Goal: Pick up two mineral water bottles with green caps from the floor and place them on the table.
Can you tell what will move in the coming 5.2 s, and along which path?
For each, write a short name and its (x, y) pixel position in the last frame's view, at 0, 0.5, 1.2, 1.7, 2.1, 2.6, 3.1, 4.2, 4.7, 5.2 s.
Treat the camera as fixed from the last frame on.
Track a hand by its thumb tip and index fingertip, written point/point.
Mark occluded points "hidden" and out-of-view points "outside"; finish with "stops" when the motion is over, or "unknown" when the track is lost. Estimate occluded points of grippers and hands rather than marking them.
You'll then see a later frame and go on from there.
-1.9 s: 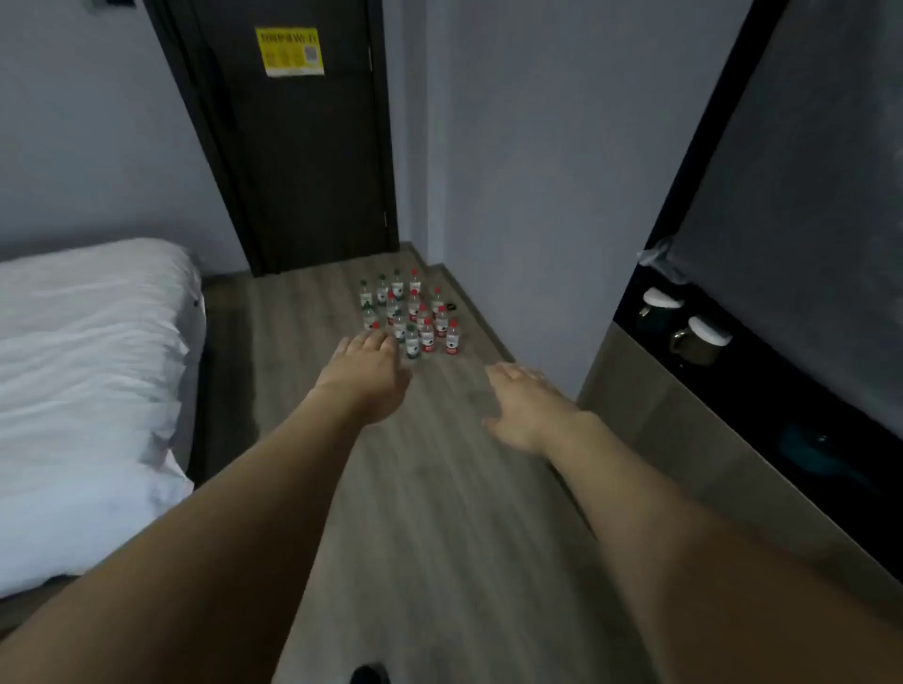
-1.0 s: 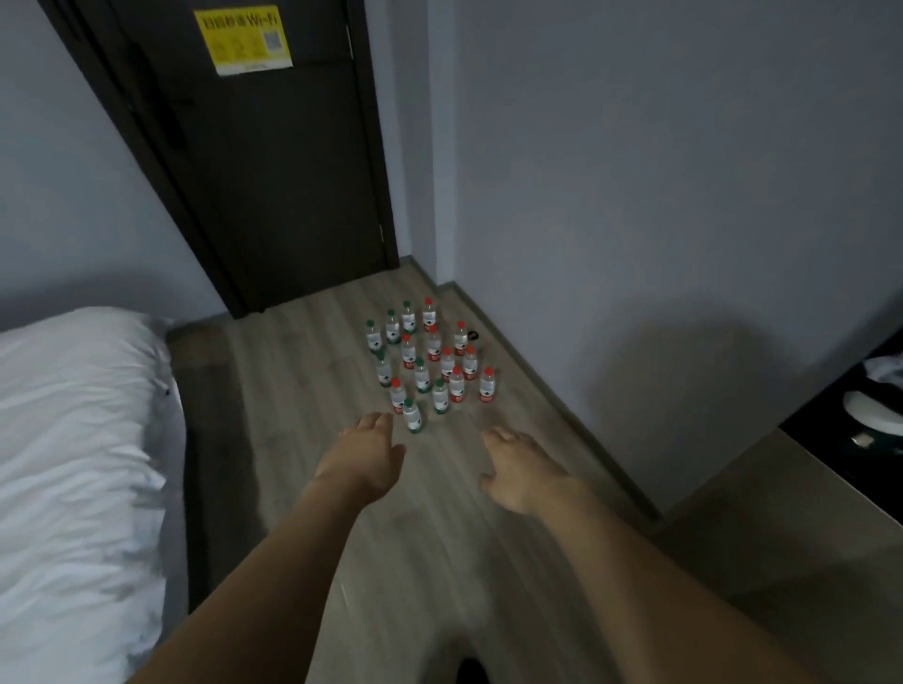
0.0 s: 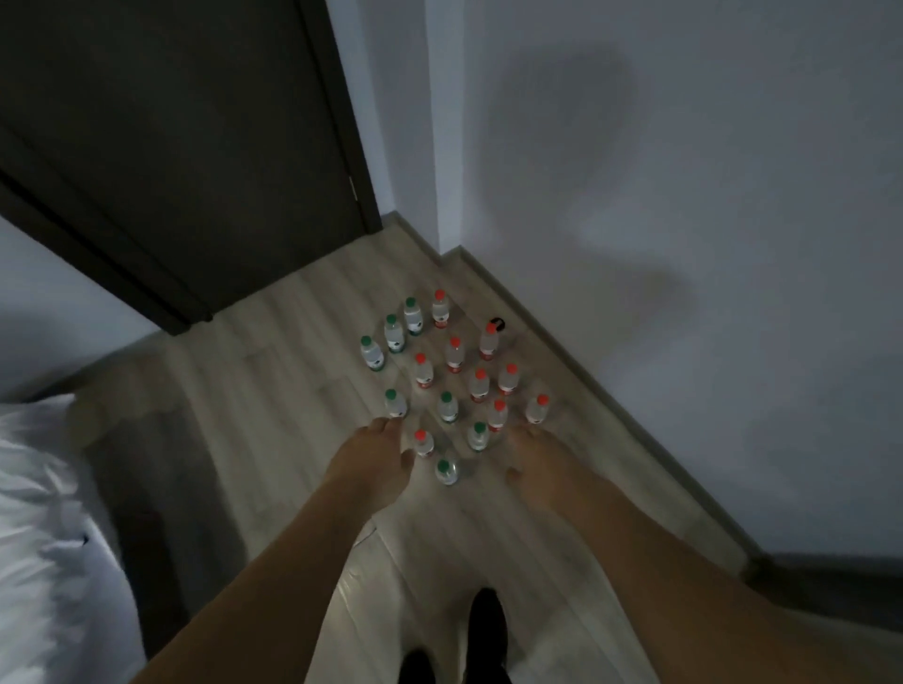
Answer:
green-capped water bottle: (446, 471) (446, 471) (441, 450) (466, 329) (540, 308) outside outside hidden hidden hidden
green-capped water bottle: (478, 436) (478, 436) (479, 437) (532, 353) (663, 354) outside hidden hidden hidden hidden
left hand: (411, 447)/(399, 413) (453, 463)/(444, 440) (448, 439)/(443, 429) (477, 301)/(464, 293) (589, 221)/(567, 232) outside unknown
right hand: (508, 468)/(503, 426) (478, 439)/(478, 416) (475, 429)/(483, 422) (542, 332)/(558, 326) (711, 281)/(743, 297) outside unknown

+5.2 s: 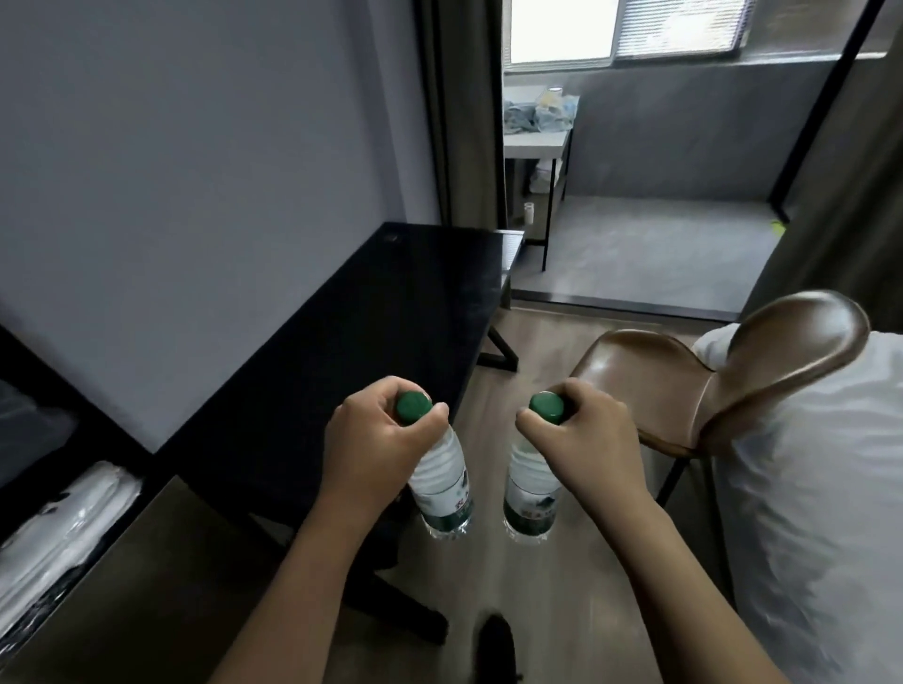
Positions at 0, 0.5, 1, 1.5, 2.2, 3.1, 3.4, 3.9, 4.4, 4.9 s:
green-capped water bottle: (439, 475) (483, 276) (494, 217) (454, 201) (412, 196) (382, 215) stops
green-capped water bottle: (533, 477) (541, 290) (534, 227) (485, 204) (426, 196) (395, 212) stops
left hand: (443, 405)/(430, 413) (492, 233)/(483, 233) (496, 179)/(492, 176) (458, 167)/(453, 167) (408, 170)/(405, 170) (378, 192)/(374, 192) (380, 190)/(372, 190) (377, 181)/(361, 182) (360, 190)/(343, 189) (317, 243)/(295, 245)
right hand: (526, 414)/(542, 418) (542, 232)/(551, 235) (530, 180)/(536, 181) (479, 163)/(485, 162) (416, 166)/(420, 163) (388, 187)/(389, 185) (392, 183)/(389, 178) (396, 166)/(390, 158) (380, 179)/(368, 169) (343, 223)/(320, 212)

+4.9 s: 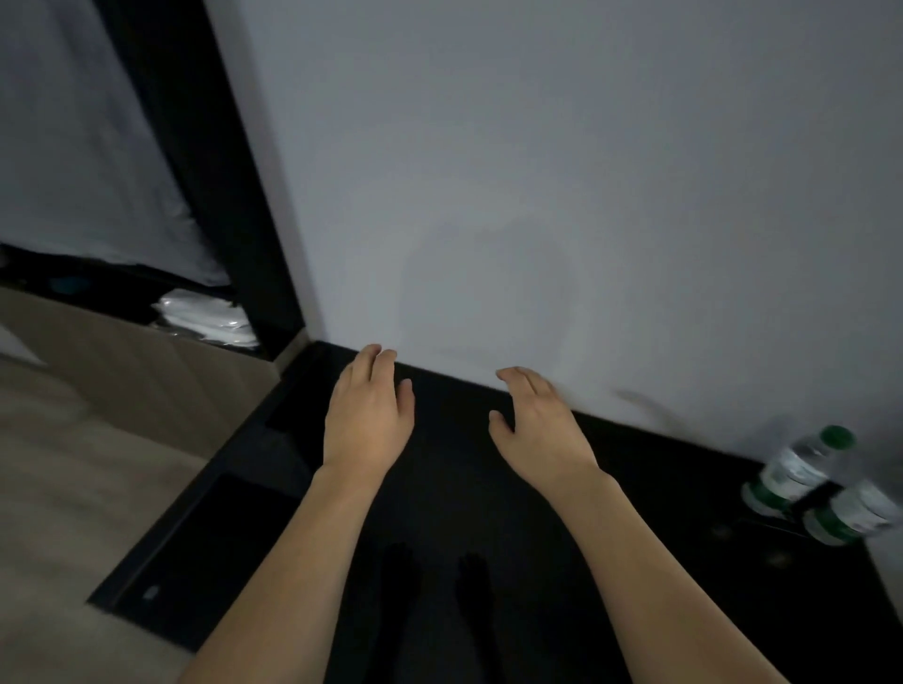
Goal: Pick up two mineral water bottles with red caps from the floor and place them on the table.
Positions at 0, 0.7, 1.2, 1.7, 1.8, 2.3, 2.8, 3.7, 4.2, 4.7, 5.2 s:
left hand: (405, 385)/(388, 357) outside outside outside outside outside outside outside outside outside outside
right hand: (492, 411)/(502, 366) (111, 407)/(113, 353) outside outside outside outside outside outside outside outside outside

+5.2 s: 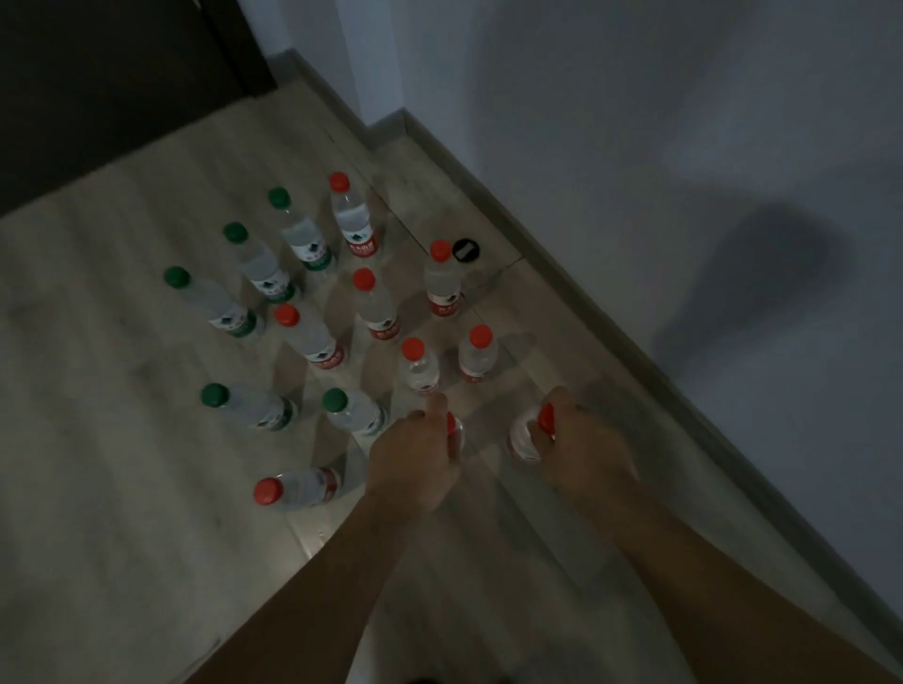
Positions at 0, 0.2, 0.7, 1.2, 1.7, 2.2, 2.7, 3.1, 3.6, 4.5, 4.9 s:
red-capped water bottle: (529, 433) (559, 432) hidden hidden hidden hidden hidden hidden hidden hidden hidden
right hand: (532, 420)/(548, 413) (576, 404)/(599, 389) unknown

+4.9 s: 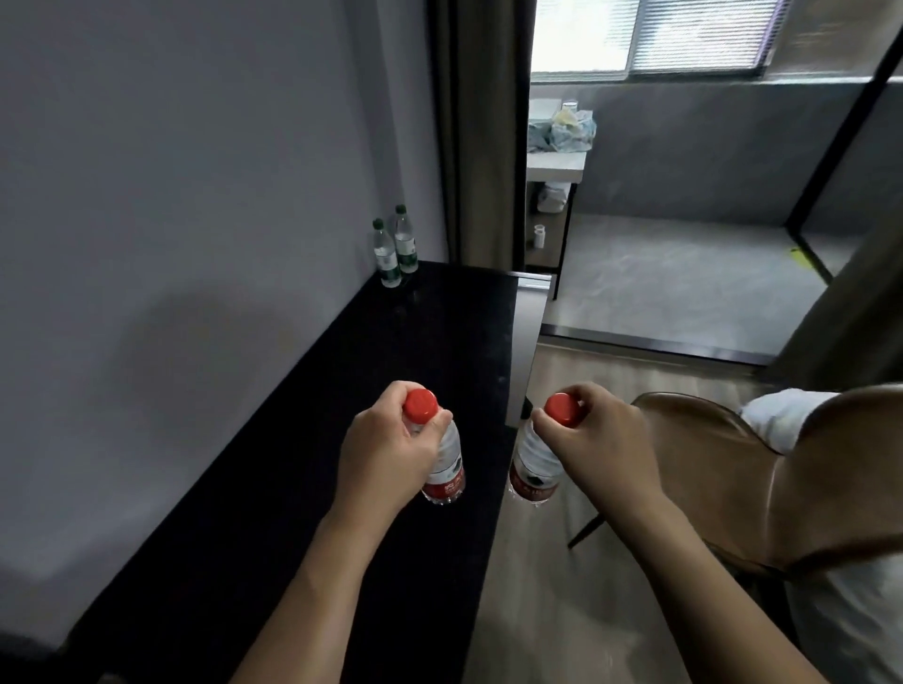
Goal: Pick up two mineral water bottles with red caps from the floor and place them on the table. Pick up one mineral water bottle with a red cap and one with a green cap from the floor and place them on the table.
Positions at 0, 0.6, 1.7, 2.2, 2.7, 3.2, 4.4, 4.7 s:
red-capped water bottle: (440, 454) (488, 361) (454, 280) (440, 262) (425, 272) (424, 271) (424, 271) hidden
red-capped water bottle: (539, 457) (562, 365) (500, 279) (468, 265) (437, 273) (437, 273) (437, 273) hidden
left hand: (448, 414)/(435, 410) (509, 308)/(503, 305) (461, 231)/(457, 228) (444, 219)/(435, 218) (426, 235)/(419, 234) (433, 233)/(408, 230) (324, 360)/(289, 373) (321, 441)/(286, 469)
right hand: (536, 409)/(549, 408) (573, 292)/(581, 294) (496, 207)/(501, 208) (464, 206)/(468, 206) (433, 221)/(433, 220) (438, 211)/(435, 201) (347, 320)/(312, 304) (333, 377)/(287, 367)

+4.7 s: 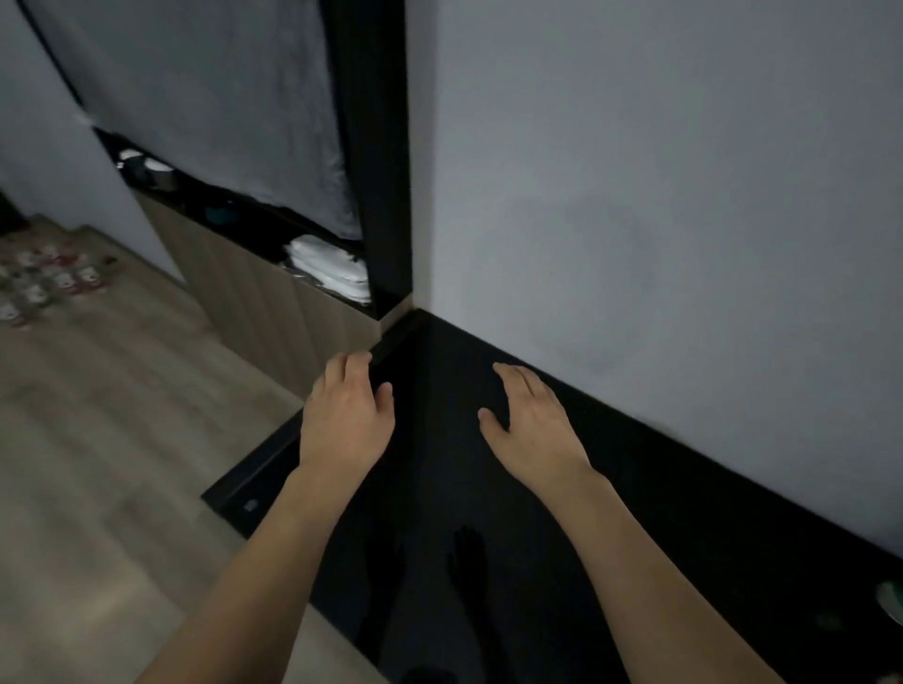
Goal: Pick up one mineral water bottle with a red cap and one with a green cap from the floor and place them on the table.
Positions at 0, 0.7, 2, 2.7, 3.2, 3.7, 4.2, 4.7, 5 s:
left hand: (386, 387)/(366, 358) (25, 340)/(12, 319) outside outside outside outside outside outside outside/(2, 291)
right hand: (481, 408)/(498, 359) (140, 333)/(159, 290) outside outside outside outside outside outside/(7, 255) (15, 276)/(23, 276)

